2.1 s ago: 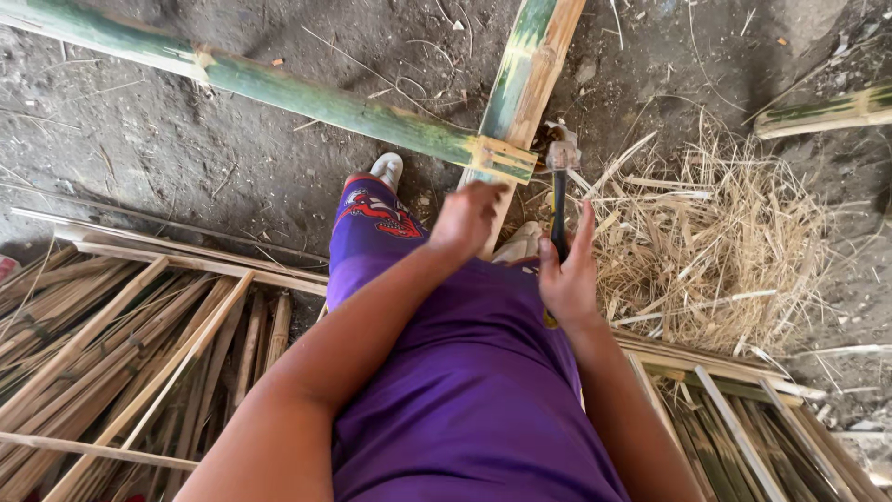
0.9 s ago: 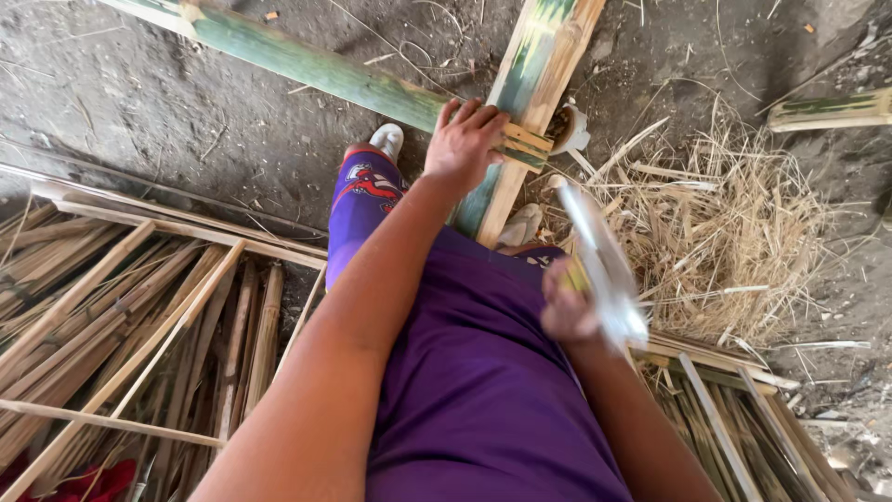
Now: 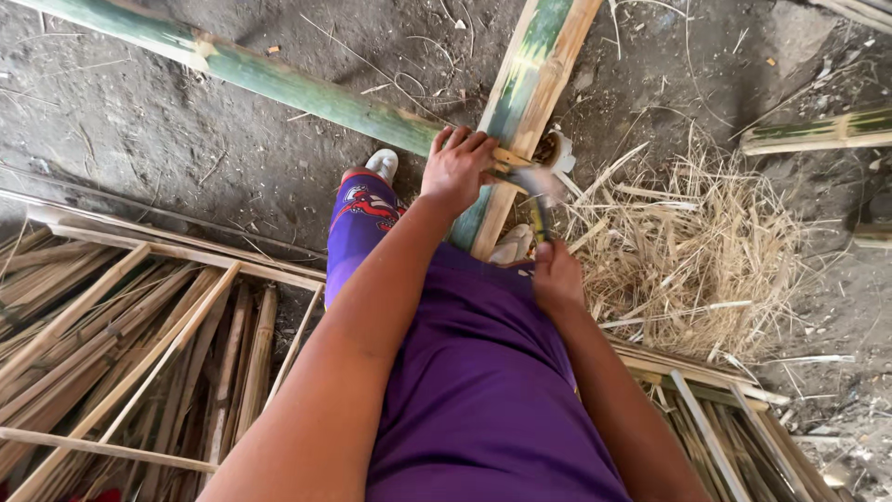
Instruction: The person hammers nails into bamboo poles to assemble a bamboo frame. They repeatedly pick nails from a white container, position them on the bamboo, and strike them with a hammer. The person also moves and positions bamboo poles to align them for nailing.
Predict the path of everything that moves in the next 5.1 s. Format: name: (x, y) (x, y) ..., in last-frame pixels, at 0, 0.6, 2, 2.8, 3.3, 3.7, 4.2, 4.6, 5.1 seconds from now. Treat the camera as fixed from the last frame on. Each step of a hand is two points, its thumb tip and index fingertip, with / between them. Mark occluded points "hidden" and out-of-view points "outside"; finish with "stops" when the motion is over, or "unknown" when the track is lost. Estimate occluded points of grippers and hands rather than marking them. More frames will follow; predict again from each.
claw hammer with yellow and black handle: (538, 212) (564, 247) (532, 238) (540, 236) (539, 236) (536, 236) (541, 234) (543, 234) (594, 233)
small bunch of nails: hidden hidden hidden hidden hidden hidden hidden (527, 161) (578, 197)
left hand: (490, 181)/(495, 143) (489, 186)/(495, 146) (537, 147)/(528, 154) (523, 169)/(518, 165) (540, 162)/(535, 161) (545, 171)/(540, 162) (531, 157)/(523, 154) (530, 159)/(531, 161) (578, 179)/(583, 184)
right hand: (542, 241)/(546, 250) (553, 272)/(539, 267) (527, 252)/(518, 261) (535, 247)/(523, 257) (532, 247)/(524, 258) (529, 247)/(521, 256) (535, 246)/(525, 257) (537, 246)/(525, 258) (575, 253)/(591, 242)

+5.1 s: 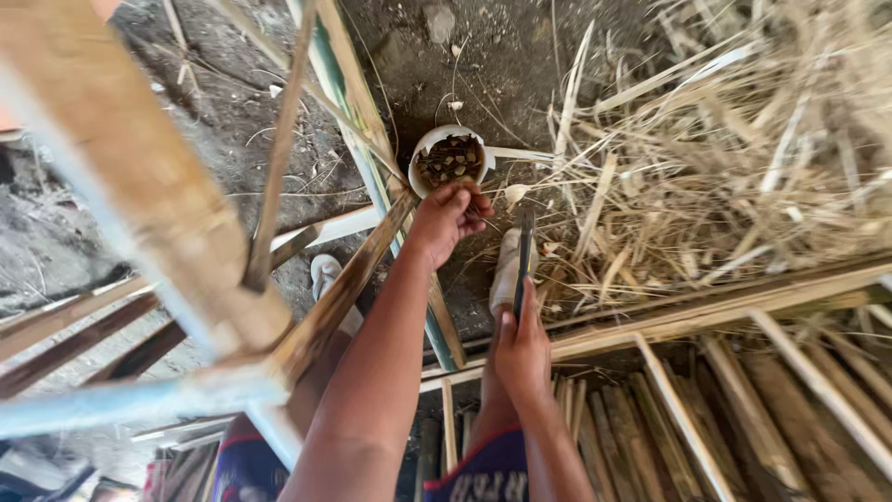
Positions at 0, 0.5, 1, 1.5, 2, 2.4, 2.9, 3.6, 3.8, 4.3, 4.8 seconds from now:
claw hammer with yellow and black handle: (524, 265) (372, 443) outside outside outside outside outside outside outside outside outside
small bunch of nails: (481, 216) outside outside outside outside outside outside hidden hidden hidden hidden
left hand: (463, 194)/(477, 194) outside outside (193, 495)/(211, 471) (164, 447)/(164, 428) (170, 418)/(174, 411) (187, 417)/(177, 407) (219, 431)/(132, 378) (207, 427)/(121, 382) (206, 419)/(152, 390) (187, 440)/(166, 415)
right hand: (510, 315)/(527, 282) outside outside outside outside outside outside outside outside outside outside

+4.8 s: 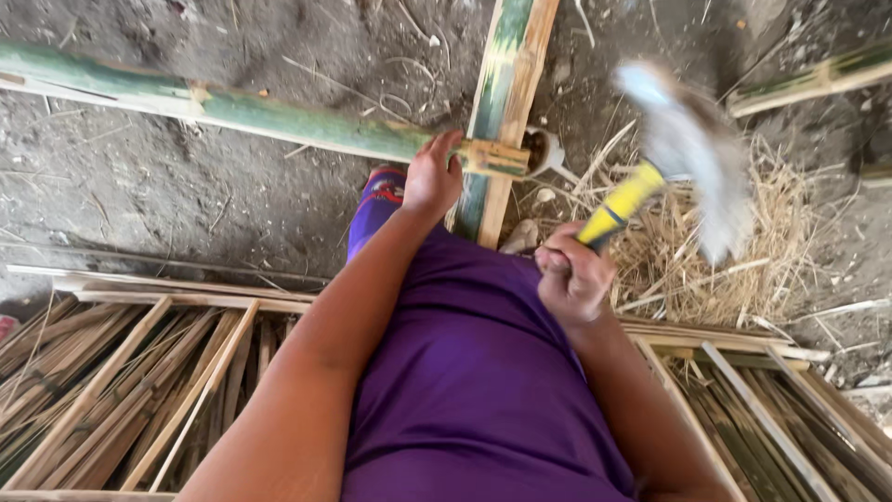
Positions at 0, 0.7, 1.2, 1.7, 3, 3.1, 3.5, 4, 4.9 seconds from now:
claw hammer with yellow and black handle: (634, 192) (542, 178) (538, 189) (542, 197) (575, 192) (574, 192) (578, 195) (565, 206) (677, 287)
small bunch of nails: hidden (519, 225) (521, 243) (527, 247) hidden hidden hidden hidden hidden
left hand: (454, 170)/(458, 147) (513, 219)/(519, 216) (472, 166)/(471, 154) (486, 142)/(488, 133) (506, 156)/(508, 149) (507, 156)/(509, 150) (508, 156)/(510, 149) (509, 156)/(510, 150) (466, 141)/(475, 127)
right hand: (543, 248)/(538, 239) (521, 223)/(512, 231) (524, 245)/(525, 250) (527, 251)/(524, 252) (543, 255)/(542, 258) (542, 256)/(540, 258) (542, 257)/(540, 257) (537, 262)/(535, 261) (564, 285)/(564, 290)

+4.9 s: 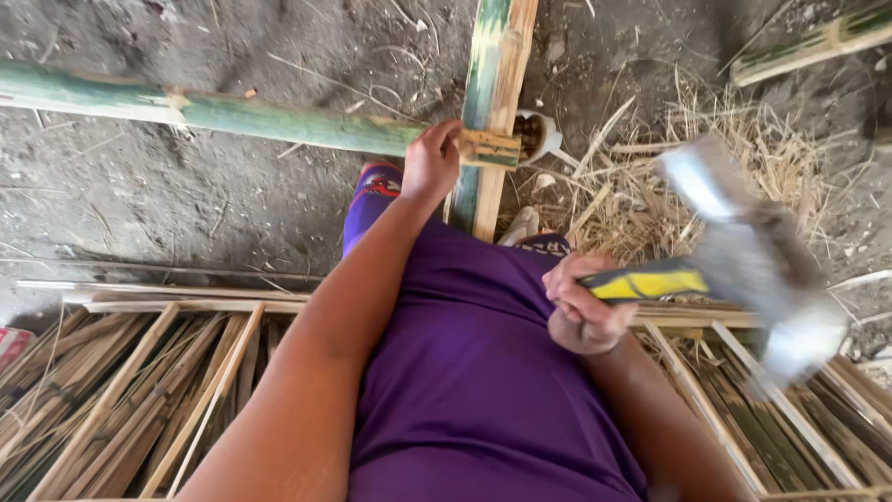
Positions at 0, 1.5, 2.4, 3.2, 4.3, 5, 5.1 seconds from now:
claw hammer with yellow and black handle: (669, 279) (534, 158) (527, 183) (527, 170) (537, 153) (706, 276) (515, 173)
small bunch of nails: hidden (523, 216) (485, 133) (476, 134) (486, 134) hidden hidden
left hand: (450, 135)/(458, 119) (518, 212)/(525, 205) (479, 131)/(482, 122) (473, 135)/(475, 116) (486, 133)/(488, 124) (470, 164)/(463, 112) (470, 169)/(464, 117)
right hand: (553, 281)/(554, 287) (525, 214)/(519, 226) (524, 239)/(520, 237) (521, 231)/(519, 230) (529, 228)/(524, 232) (566, 277)/(570, 272) (515, 229)/(517, 233)

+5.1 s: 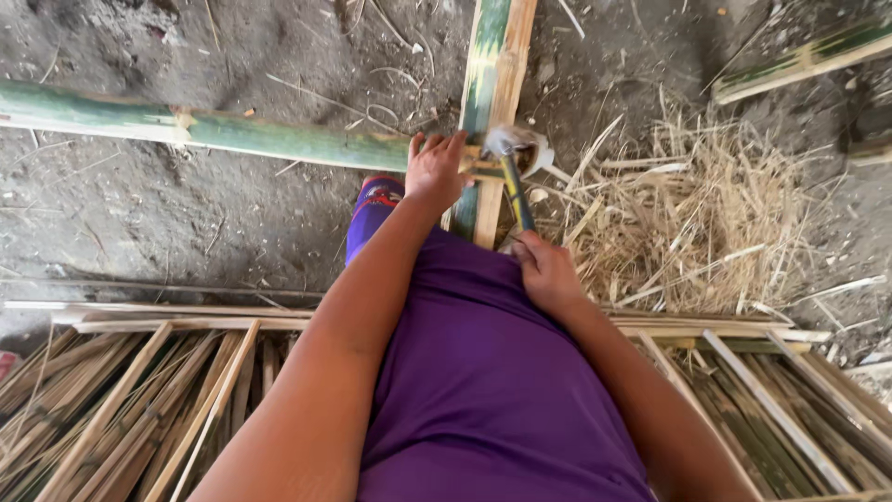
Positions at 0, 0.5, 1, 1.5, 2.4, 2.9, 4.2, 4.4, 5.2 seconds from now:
claw hammer with yellow and black handle: (514, 188) (516, 191) (524, 186) (545, 196) (596, 223) (474, 201) (476, 145) (466, 163) (447, 183)
bamboo frame with thick green poles: (183, 125) (183, 125) (183, 125) (183, 125) (188, 128) (147, 126) (209, 132) (191, 143) (171, 137)
left hand: (469, 184)/(463, 134) (472, 169)/(463, 125) (470, 177)/(460, 131) (472, 182)/(465, 136) (519, 250)/(507, 236) (465, 252)/(458, 233) (431, 287)/(427, 285) (417, 329)/(413, 323) (447, 367)/(436, 358)
right hand: (515, 242)/(516, 246) (522, 245)/(520, 244) (524, 248)/(521, 249) (534, 243)/(533, 237) (585, 261)/(608, 218) (476, 249)/(498, 212) (425, 196)/(426, 164) (432, 227)/(425, 203) (418, 260)/(410, 248)

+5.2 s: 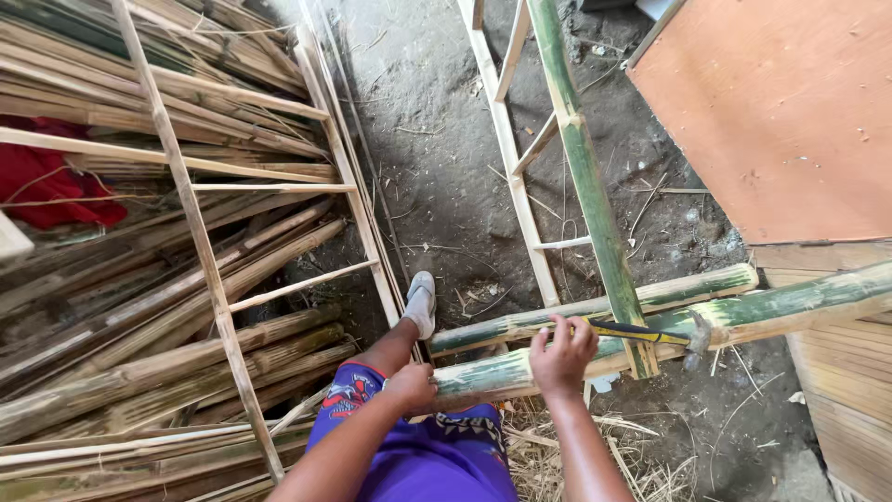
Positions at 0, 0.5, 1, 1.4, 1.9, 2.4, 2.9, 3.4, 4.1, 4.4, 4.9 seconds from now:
claw hammer with yellow and black handle: (634, 333) (655, 338) (653, 336) (616, 345) (616, 345) (616, 345) (616, 345) hidden hidden hidden hidden
ladder-like panel of thin bamboo slats: (293, 287) (293, 287) (293, 287) (293, 287) outside outside outside outside outside outside outside
left hand: (433, 387)/(432, 373) (436, 395)/(430, 376) (433, 390)/(424, 375) (430, 390)/(427, 377) outside outside outside outside outside outside outside
right hand: (546, 330)/(554, 319) (603, 334)/(625, 317) (595, 335)/(620, 314) (483, 367)/(483, 339) (410, 500)/(396, 479) outside outside outside outside outside outside

